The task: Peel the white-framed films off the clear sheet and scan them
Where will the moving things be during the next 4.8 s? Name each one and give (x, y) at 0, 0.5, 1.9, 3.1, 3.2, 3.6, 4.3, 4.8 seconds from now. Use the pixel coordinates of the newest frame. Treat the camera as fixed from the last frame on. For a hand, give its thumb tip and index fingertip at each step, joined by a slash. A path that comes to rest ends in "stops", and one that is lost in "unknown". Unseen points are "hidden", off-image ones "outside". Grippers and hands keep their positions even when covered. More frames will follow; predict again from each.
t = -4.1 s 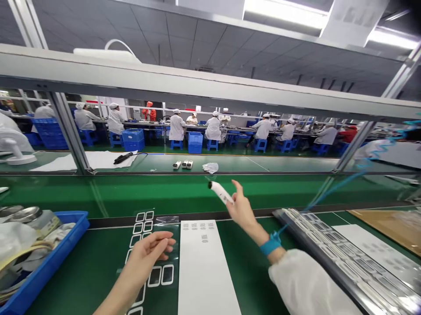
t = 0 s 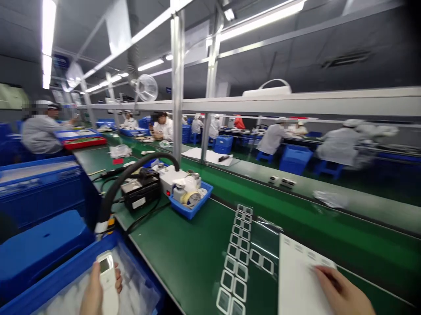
white handheld thermometer: (109, 282) (270, 256) (293, 263) (288, 254) (288, 254) (288, 256) (286, 258) (286, 259)
white-framed film: (105, 264) (264, 241) (287, 249) (276, 239) (277, 240) (278, 243) stops
left hand: (105, 257)/(117, 263) (283, 267)/(271, 259) (308, 280)/(297, 269) (279, 242)/(282, 250) (288, 254)/(283, 250) (290, 261)/(285, 254) (284, 251)/(282, 255) (284, 250)/(283, 255)

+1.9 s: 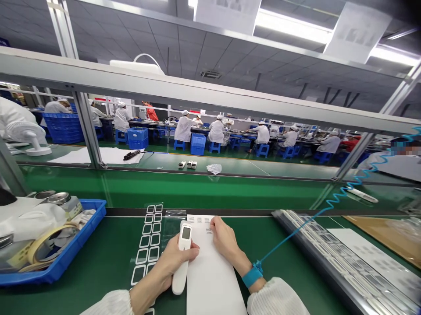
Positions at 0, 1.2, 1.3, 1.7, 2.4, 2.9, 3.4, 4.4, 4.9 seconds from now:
white handheld thermometer: (182, 257) (172, 257) (171, 257) (172, 260) (172, 261) (172, 262) (169, 272) (131, 200) (131, 200)
white-framed film: (186, 233) (175, 231) (175, 232) (177, 234) (177, 235) (178, 235) (187, 246) hidden hidden
white-framed film: (176, 254) (176, 254) (176, 254) (176, 254) (176, 254) (176, 254) (176, 254) (176, 254) (179, 244)
left hand: (200, 252)/(194, 245) (175, 235)/(181, 238) (183, 244)/(182, 237) (185, 248)/(184, 240) (181, 240)/(183, 241) (181, 240)/(184, 241) (188, 246)/(189, 253) (169, 217)/(165, 225) (170, 215)/(166, 225)
right hand: (215, 226)/(211, 228) (181, 231)/(181, 238) (183, 229)/(181, 237) (183, 228)/(181, 234) (182, 228)/(181, 236) (179, 230)/(177, 226) (187, 257)/(182, 239) (194, 223)/(194, 226) (179, 235)/(180, 239)

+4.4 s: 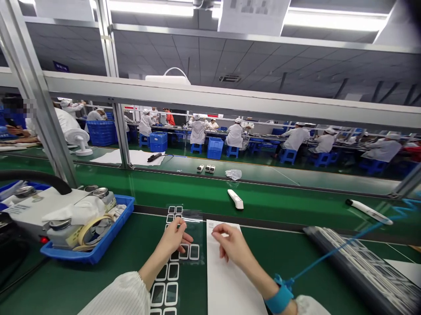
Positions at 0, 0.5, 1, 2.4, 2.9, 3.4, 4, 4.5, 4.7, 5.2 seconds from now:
white-framed film: (194, 252) (198, 249) (199, 249) hidden hidden (243, 219) (243, 220) (243, 220) (243, 220) (247, 216)
left hand: (190, 219)/(185, 227) (191, 218)/(187, 226) (192, 217)/(188, 226) (154, 223)/(158, 218) stops
right hand: (215, 229)/(215, 232) (200, 239)/(201, 244) (200, 239)/(201, 244) unknown

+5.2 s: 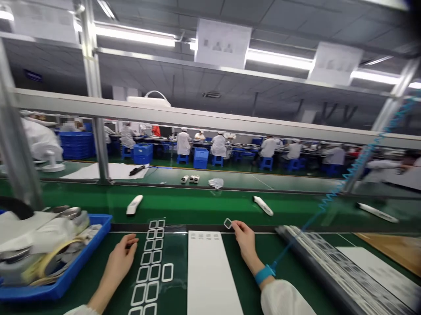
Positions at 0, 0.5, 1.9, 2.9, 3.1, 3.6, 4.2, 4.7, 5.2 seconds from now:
white handheld thermometer: (263, 206) (252, 200) (169, 249) (154, 252) (161, 255) (154, 267) (136, 283) (135, 288) (161, 271)
white-framed film: (228, 223) (265, 197) (192, 242) (183, 247) (183, 251) (188, 259) stops
left hand: (137, 242)/(137, 237) (139, 242)/(137, 238) (178, 246)/(190, 256) (183, 248)/(188, 263) (193, 253)/(190, 269) (194, 262)/(193, 276) (193, 264)/(191, 280) (194, 264)/(192, 280) (195, 264)/(194, 274)
right hand: (235, 220)/(235, 221) (259, 210)/(264, 199) (198, 233)/(199, 242) (203, 239)/(195, 234) (213, 224)/(210, 225) (209, 233)/(204, 237) (208, 232)/(204, 234) stops

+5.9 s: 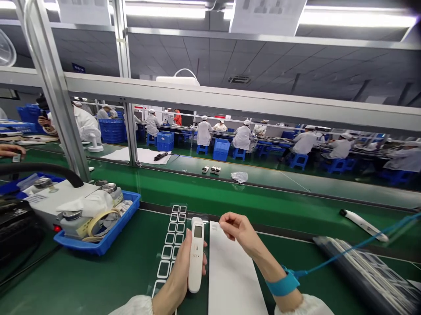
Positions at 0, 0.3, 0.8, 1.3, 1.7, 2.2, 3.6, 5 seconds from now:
white handheld thermometer: (196, 255) (200, 257) (201, 260) (200, 260) (200, 261) (199, 261) (235, 198) (217, 196)
white-framed film: (188, 255) (188, 255) (188, 255) (188, 255) (188, 255) (188, 255) (188, 255) (364, 227)
left hand: (189, 229)/(206, 247) (203, 241)/(206, 243) (212, 252)/(209, 246) (209, 249)/(208, 247) (209, 246)/(209, 247) (205, 242)/(206, 245) (193, 225)/(189, 232) unknown
right hand: (219, 223)/(222, 227) (205, 237)/(206, 244) (206, 231)/(208, 239) (205, 229)/(208, 238) (205, 230)/(207, 239) (206, 231)/(205, 240) (233, 205)/(233, 204) (372, 225)/(362, 228)

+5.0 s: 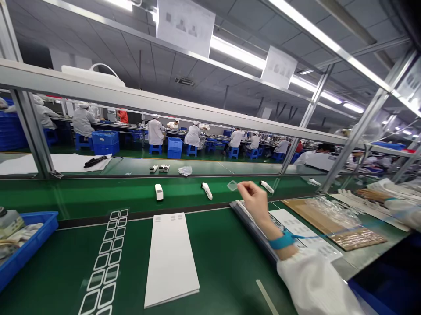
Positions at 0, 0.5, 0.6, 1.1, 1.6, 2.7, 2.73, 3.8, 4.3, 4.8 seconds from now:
white handheld thermometer: (207, 191) (200, 188) (195, 187) (128, 239) (129, 252) (127, 254) (127, 253) (129, 244) (128, 251) (129, 254)
white-framed film: (232, 186) (208, 182) (206, 180) (183, 196) (138, 229) (137, 231) stops
right hand: (239, 184)/(238, 187) (203, 193)/(209, 183) (199, 192)/(205, 181) (132, 241)/(128, 232) (139, 216)/(141, 224) (143, 230)/(132, 225) (143, 229)/(134, 224) (133, 223)/(139, 226) (133, 223)/(138, 224) (138, 219)/(139, 227)

